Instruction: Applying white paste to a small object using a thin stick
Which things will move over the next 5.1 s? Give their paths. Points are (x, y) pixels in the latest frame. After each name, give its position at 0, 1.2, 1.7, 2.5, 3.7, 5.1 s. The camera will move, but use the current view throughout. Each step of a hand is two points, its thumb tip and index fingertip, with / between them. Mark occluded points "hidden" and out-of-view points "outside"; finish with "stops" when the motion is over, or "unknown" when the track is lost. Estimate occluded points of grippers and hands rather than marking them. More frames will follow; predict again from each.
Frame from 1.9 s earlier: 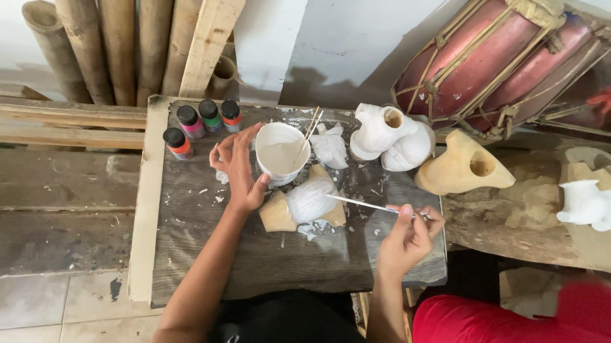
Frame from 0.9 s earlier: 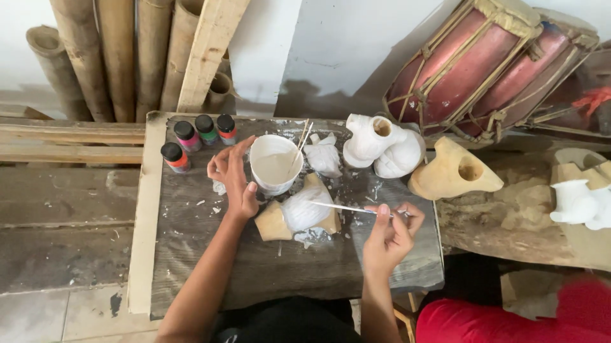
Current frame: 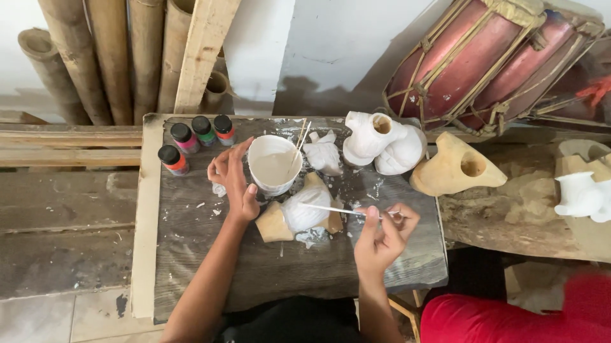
thin white paintbrush: (347, 212) (336, 203) (353, 200) (369, 214) (368, 217) (358, 238)
right hand: (372, 208)/(360, 211) (351, 200)/(342, 210) (374, 199)/(364, 206) (395, 213)/(385, 217) (398, 213)/(383, 216) (374, 235)/(368, 235)

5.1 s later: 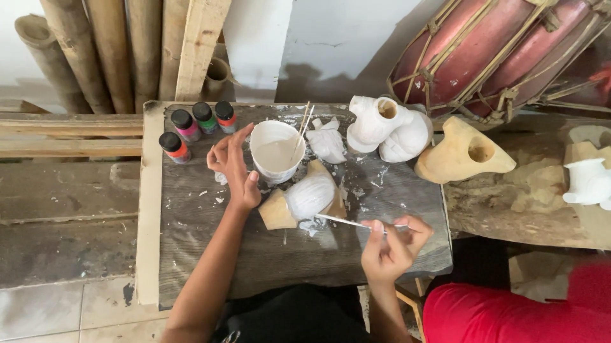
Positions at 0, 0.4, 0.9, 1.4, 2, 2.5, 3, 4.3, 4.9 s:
thin white paintbrush: (361, 224) (363, 226) (363, 225) (379, 210) (358, 203) (364, 192) (360, 180) (338, 157) (307, 155)
left hand: (254, 172)/(252, 128) (254, 171)/(252, 128) (256, 172)/(253, 128) (259, 177)/(250, 128) (261, 176)/(252, 128) (259, 175)/(251, 126) (260, 176)/(251, 127) (291, 175)/(260, 132) (298, 185)/(273, 137)
right hand: (378, 221)/(372, 221) (378, 223)/(373, 222) (385, 224)/(379, 224) (401, 208)/(388, 210) (379, 197)/(366, 202) (389, 182)/(373, 190) (377, 166)/(368, 183) (373, 153)/(353, 158) (280, 163)/(278, 164)

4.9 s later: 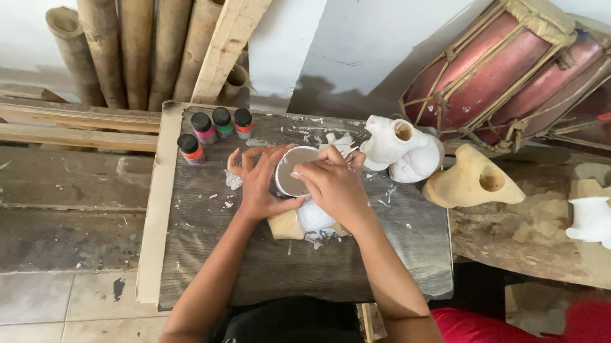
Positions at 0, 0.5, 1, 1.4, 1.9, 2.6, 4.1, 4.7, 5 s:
thin white paintbrush: (325, 170) (324, 172) (390, 188) (382, 201) (385, 201) (385, 201) (372, 206) (380, 215) (358, 226)
left hand: (311, 198)/(292, 149) (308, 194)/(285, 146) (305, 189)/(277, 141) (302, 190)/(276, 139) (294, 192)/(276, 137) (291, 192)/(274, 136) (289, 192)/(274, 136) (289, 192)/(273, 136) (287, 187)/(275, 137)
right hand: (297, 175)/(294, 177) (323, 172)/(313, 170) (432, 185)/(413, 190) (417, 199)/(400, 202) (415, 200)/(400, 202) (416, 202)/(400, 203) (396, 208)/(381, 210) (408, 220)/(394, 223) (382, 233)/(367, 232)

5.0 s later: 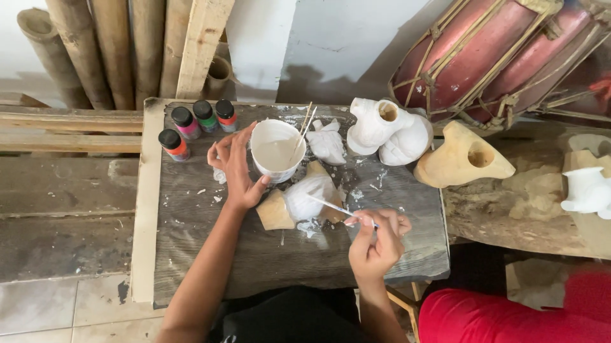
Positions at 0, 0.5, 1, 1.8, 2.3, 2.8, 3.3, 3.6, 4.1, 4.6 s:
thin white paintbrush: (343, 211) (367, 202) (350, 213) (367, 197) (366, 197) (362, 188) (352, 196) (340, 204) (350, 198) (353, 202)
right hand: (367, 216)/(353, 217) (397, 208)/(383, 210) (380, 219)/(364, 218) (396, 201)/(381, 204) (393, 199)/(378, 204) (385, 188)/(371, 193) (378, 198)/(363, 204) (363, 204)/(350, 211) (377, 204)/(363, 208) (381, 208)/(366, 212)

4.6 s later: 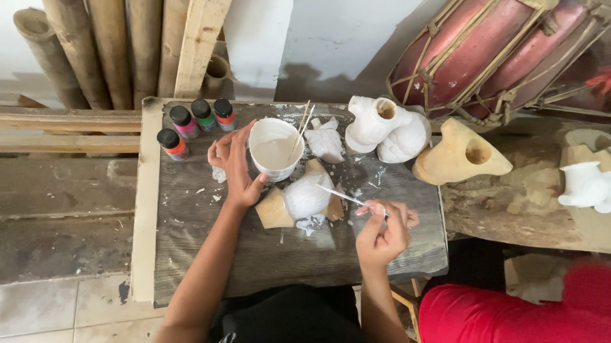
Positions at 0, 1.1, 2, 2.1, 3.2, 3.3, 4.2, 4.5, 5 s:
thin white paintbrush: (351, 199) (354, 201) (355, 167) (352, 168) (361, 167) (361, 169) (346, 170) (341, 176) (355, 180)
white plastic cup of paste: (276, 148) (276, 145) (275, 148) (274, 148) (278, 149) (277, 150) (302, 159) (300, 168) (288, 160)
left hand: (268, 179)/(253, 124) (269, 168)/(259, 123) (284, 184)/(258, 125) (286, 183)/(258, 126) (296, 175)/(261, 128) (293, 174)/(260, 131) (309, 173)/(300, 134) (307, 179)/(301, 145) (309, 180)/(265, 137)
right hand: (379, 204)/(364, 209) (386, 208)/(369, 208) (376, 159)/(363, 168) (377, 159)/(363, 171) (381, 159)/(370, 167) (391, 164)/(374, 173) (326, 172)/(315, 170) (320, 175)/(309, 179) (400, 178)/(384, 182)

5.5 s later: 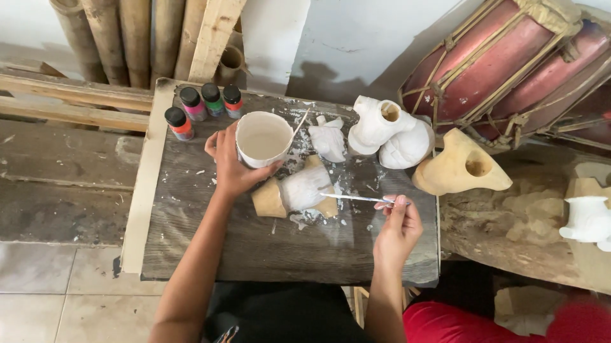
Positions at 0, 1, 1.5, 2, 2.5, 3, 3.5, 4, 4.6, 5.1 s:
thin white paintbrush: (363, 198) (367, 196) (373, 191) (375, 196) (370, 200) (369, 199) (373, 197) (375, 194) (374, 192) (350, 205)
left hand: (279, 166)/(245, 124) (277, 199)/(237, 158) stops
right hand: (403, 198)/(387, 201) (404, 194)/(385, 196) (410, 192)/(391, 194) (407, 198)/(390, 199) (403, 203)/(386, 204) (404, 200)/(387, 201) (406, 200)/(388, 202) (409, 198)/(392, 198) (408, 195)/(391, 196) (382, 205)/(363, 211)

